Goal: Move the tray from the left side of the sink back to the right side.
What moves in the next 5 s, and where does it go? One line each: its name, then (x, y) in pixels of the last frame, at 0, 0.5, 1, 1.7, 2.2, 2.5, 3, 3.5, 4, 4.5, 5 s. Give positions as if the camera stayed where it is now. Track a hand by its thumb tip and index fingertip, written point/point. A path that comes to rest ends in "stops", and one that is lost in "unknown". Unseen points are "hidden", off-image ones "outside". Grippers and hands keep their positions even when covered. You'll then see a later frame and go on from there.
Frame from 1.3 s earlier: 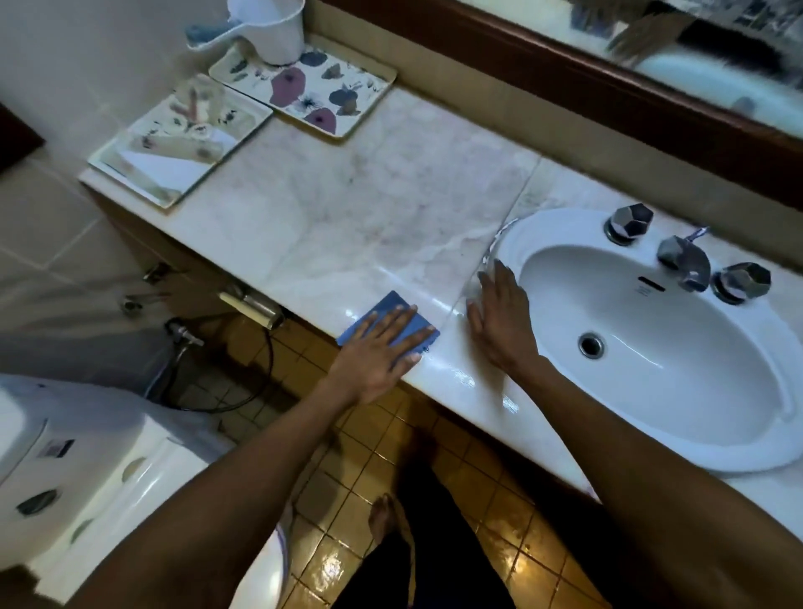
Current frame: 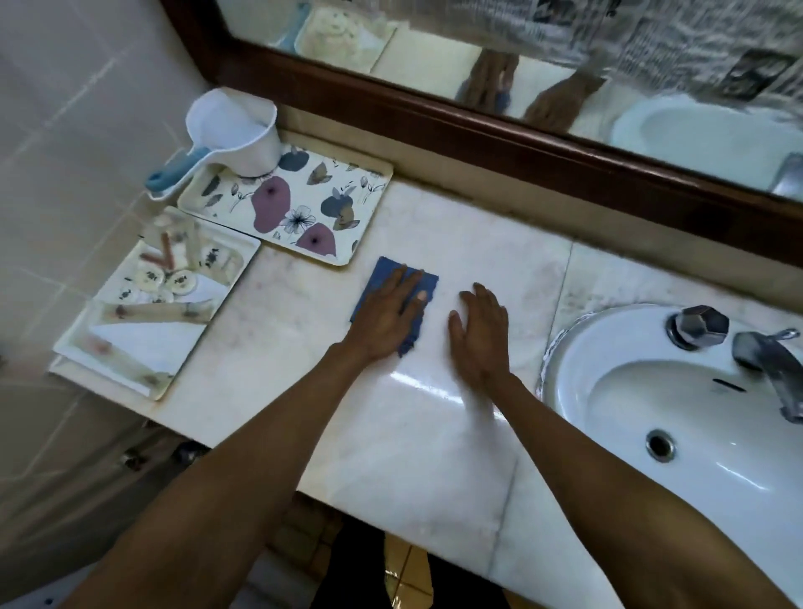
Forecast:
white tray of toiletries: (159, 301) (159, 301) (154, 304) (192, 351) (338, 362) (500, 410) outside outside outside outside outside
left hand: (419, 294)/(416, 272) (109, 356)/(63, 356) (127, 363)/(48, 354) (134, 402)/(71, 362) (261, 396)/(221, 333) (402, 422)/(390, 349) (733, 464)/(739, 364) outside outside outside outside
right hand: (457, 313)/(463, 295) (281, 277)/(282, 260) (228, 273)/(241, 245) (241, 325)/(277, 275) (401, 368)/(441, 308) (577, 443)/(627, 380) outside outside outside outside outside

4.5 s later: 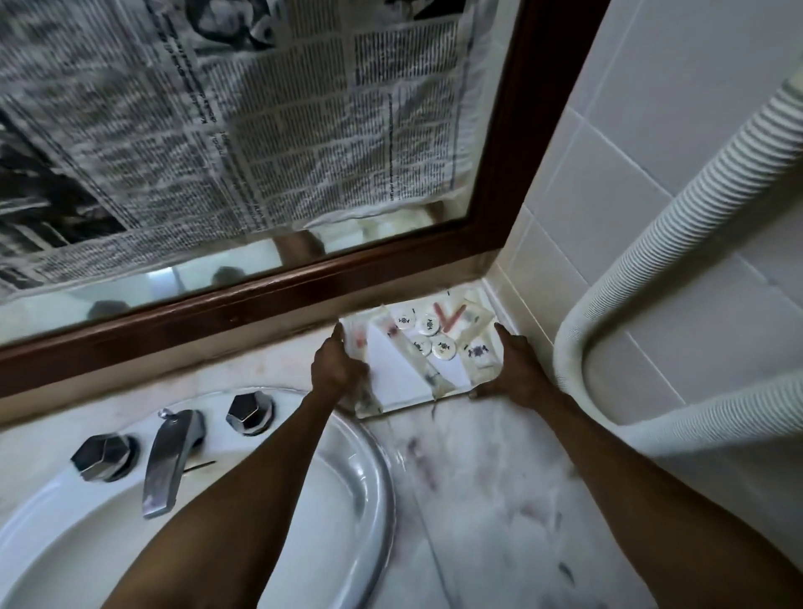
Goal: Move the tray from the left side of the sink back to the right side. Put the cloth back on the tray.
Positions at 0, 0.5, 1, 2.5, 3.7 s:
white tray of toiletries: (422, 350) (432, 336) (432, 335) hidden hidden
left hand: (366, 370)/(339, 328) (385, 347)/(347, 321) (362, 355)/(348, 339) outside outside
right hand: (463, 402)/(499, 324) (483, 378)/(504, 321) (466, 367)/(472, 330) outside outside

